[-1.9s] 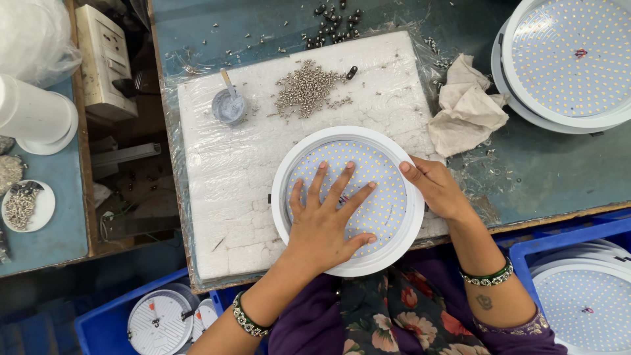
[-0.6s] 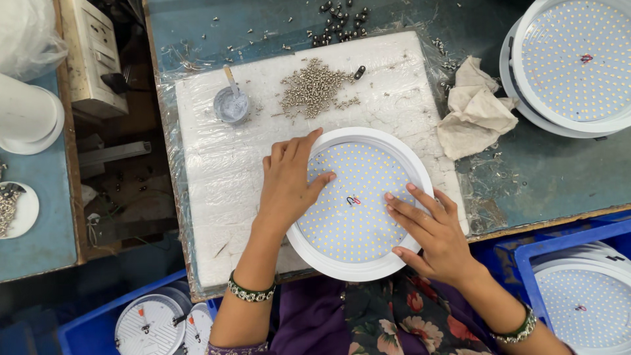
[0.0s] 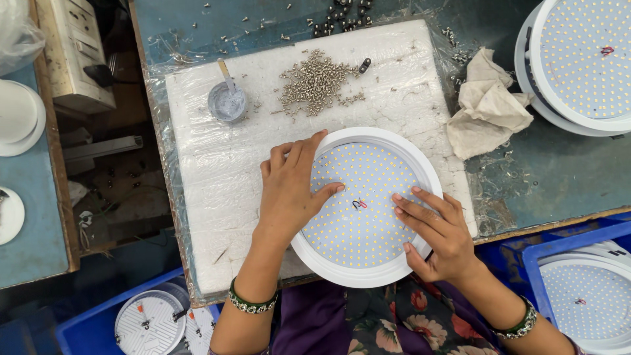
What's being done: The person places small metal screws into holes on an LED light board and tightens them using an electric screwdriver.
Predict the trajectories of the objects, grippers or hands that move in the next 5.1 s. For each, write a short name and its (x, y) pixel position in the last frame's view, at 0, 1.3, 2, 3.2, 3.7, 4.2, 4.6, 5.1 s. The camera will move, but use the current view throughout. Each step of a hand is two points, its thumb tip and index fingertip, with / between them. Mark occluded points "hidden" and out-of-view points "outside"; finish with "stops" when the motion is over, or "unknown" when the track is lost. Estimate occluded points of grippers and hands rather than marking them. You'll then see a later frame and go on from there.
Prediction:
small bunch of metal screws: hidden hidden (314, 88) (333, 189) stops
small metal screw: hidden hidden hidden hidden hidden (327, 126) (341, 139) (350, 140)
left hand: (346, 190)/(321, 133) (332, 155)/(308, 117) (308, 87)/(313, 83) (344, 134)/(347, 127) (328, 138)/(327, 120) (328, 129)/(311, 88) (341, 139)/(326, 87) (347, 140)/(334, 87)
right hand: (409, 242)/(400, 212) (420, 241)/(421, 215) (430, 229)/(429, 217) unknown

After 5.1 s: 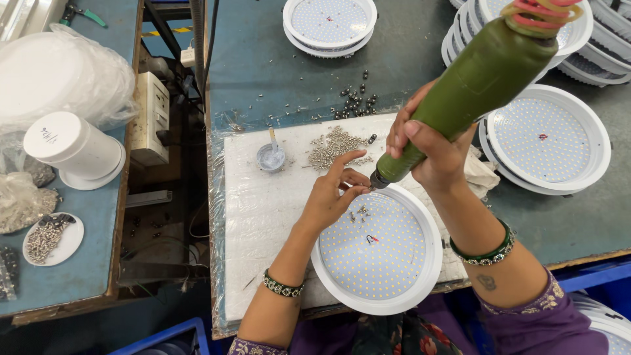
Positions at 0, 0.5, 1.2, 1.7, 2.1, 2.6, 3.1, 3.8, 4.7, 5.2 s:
green electric screwdriver: (465, 95) (515, 152) (487, 157) (474, 155) (474, 152) (473, 154) (513, 145) (536, 170) (537, 175) (536, 177)
small metal screw: (371, 188) (402, 205) (403, 208) (403, 209) (402, 209) (402, 211) hidden hidden hidden hidden
left hand: (368, 188)/(361, 151) (397, 206)/(403, 171) (402, 211)/(407, 182) (401, 210)/(403, 182) (399, 211)/(402, 182) (398, 212)/(401, 183) (378, 208)/(380, 194) (397, 234)/(393, 223) (393, 231)/(386, 212) (391, 231)/(387, 213)
right hand: (411, 127)/(415, 108) (448, 172)/(457, 151) (437, 174)/(443, 166) (430, 174)/(435, 163) (431, 172)/(436, 166) (431, 173)/(436, 166) (458, 178)/(462, 161) (467, 201)/(471, 181) (465, 202)/(469, 181) (461, 204)/(468, 183)

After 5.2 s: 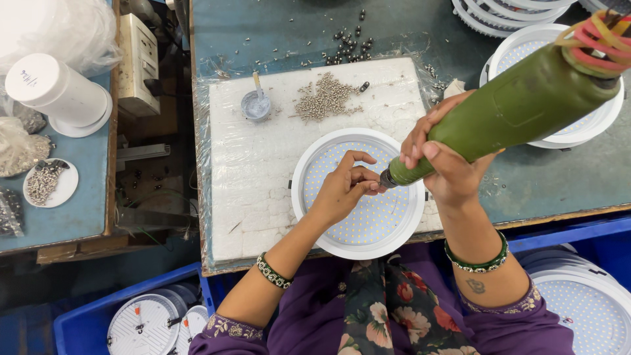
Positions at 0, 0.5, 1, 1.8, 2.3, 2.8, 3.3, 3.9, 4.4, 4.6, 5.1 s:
green electric screwdriver: (508, 108) (499, 114) (452, 120) (434, 111) (434, 111) (488, 126) (489, 133) (486, 119) (492, 112) stops
small metal screw: (381, 186) (379, 183) (371, 180) (369, 176) (371, 180) (372, 184) (372, 184) hidden hidden hidden hidden
left hand: (373, 182)/(370, 164) (374, 182)/(370, 160) (368, 182)/(370, 155) (366, 177)/(367, 151) (362, 172)/(361, 150) (340, 177)/(341, 172) (329, 176)/(335, 165) (364, 196)/(369, 190) (367, 193)/(368, 191) (369, 198)/(371, 191) (373, 204)/(368, 181)
right hand: (427, 142)/(438, 120) (423, 145)/(435, 122) (397, 142)/(407, 124) (385, 138)/(393, 123) (386, 138)/(394, 127) (424, 163)/(432, 141) (425, 174)/(431, 152) (419, 164)/(423, 138) (419, 164)/(422, 138) (420, 157)/(423, 131) (422, 158)/(426, 134)

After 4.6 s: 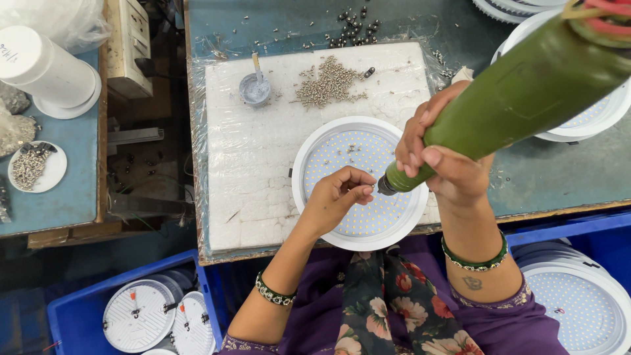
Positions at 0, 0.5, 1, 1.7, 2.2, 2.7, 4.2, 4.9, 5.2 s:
green electric screwdriver: (513, 99) (512, 100) (516, 116) (438, 97) (428, 89) (412, 80) (437, 78) (478, 88) (490, 78)
small metal screw: (375, 186) (375, 194) (375, 194) (351, 165) (348, 164) (347, 164) hidden hidden hidden
left hand: (369, 189)/(371, 182) (373, 195)/(369, 171) (371, 193)/(366, 164) (345, 170)/(343, 138) (342, 166)/(344, 136) (342, 166)/(342, 135) (342, 193)/(339, 176) (359, 177)/(354, 171) (359, 177)/(354, 166)
right hand: (431, 150)/(435, 122) (433, 151)/(438, 125) (440, 155)/(445, 129) (377, 124)/(391, 103) (372, 117)/(382, 99) (361, 116)/(368, 104) (379, 119)/(387, 97) (403, 126)/(415, 106) (413, 125)/(421, 101)

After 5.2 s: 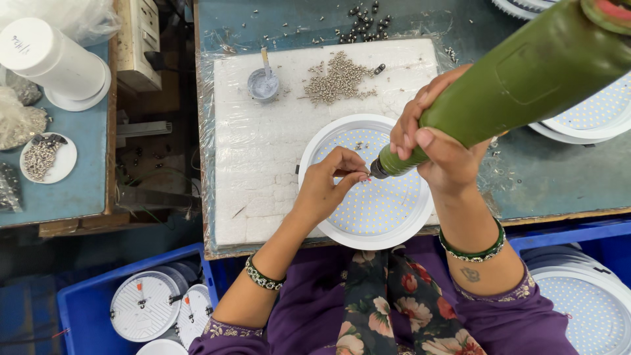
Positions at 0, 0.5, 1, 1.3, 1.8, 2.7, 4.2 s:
green electric screwdriver: (508, 84) (473, 101) (427, 98) (415, 94) (409, 89) (409, 86) (485, 125)
small metal screw: (369, 175) (357, 164) (354, 166) (354, 166) hidden hidden hidden
left hand: (364, 176)/(359, 164) (356, 167)/(348, 143) (350, 166)/(350, 141) (351, 168)/(349, 147) (359, 205)/(352, 182) (354, 199)/(353, 180) (365, 202)/(358, 179)
right hand: (421, 131)/(432, 104) (391, 129)/(407, 105) (374, 124)/(383, 109) (366, 121)/(373, 112) (360, 121)/(367, 113) (357, 117)/(366, 112) (405, 163)/(418, 138)

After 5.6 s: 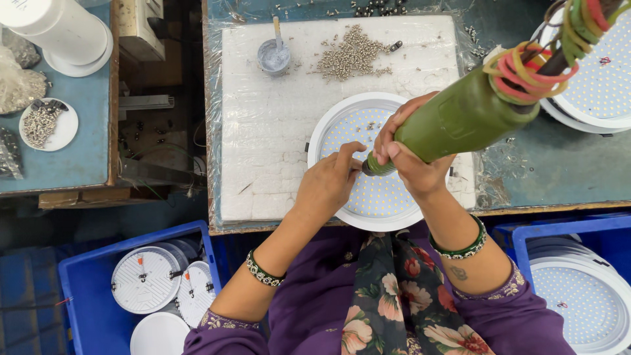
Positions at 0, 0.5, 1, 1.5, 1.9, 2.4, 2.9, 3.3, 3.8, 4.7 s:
green electric screwdriver: (457, 118) (454, 120) (442, 122) (438, 128) (437, 125) (546, 99) (557, 108) (549, 126) (536, 133) (531, 132)
left hand: (358, 171)/(359, 148) (359, 171)/(359, 148) (351, 220)/(362, 194) (346, 211)/(361, 196) (346, 211)/(361, 195) (358, 189)/(358, 169) (375, 143)/(375, 138) (397, 181)/(391, 163) (395, 178)/(388, 156) (392, 174)/(387, 151)
right hand: (388, 142)/(405, 119) (384, 142)/(399, 120) (376, 144)/(390, 124) (372, 149)/(387, 128) (373, 146)/(388, 125) (485, 121)/(501, 91) (471, 141)/(487, 121) (472, 140)/(491, 113) (470, 148)/(487, 119) (451, 147)/(470, 121)

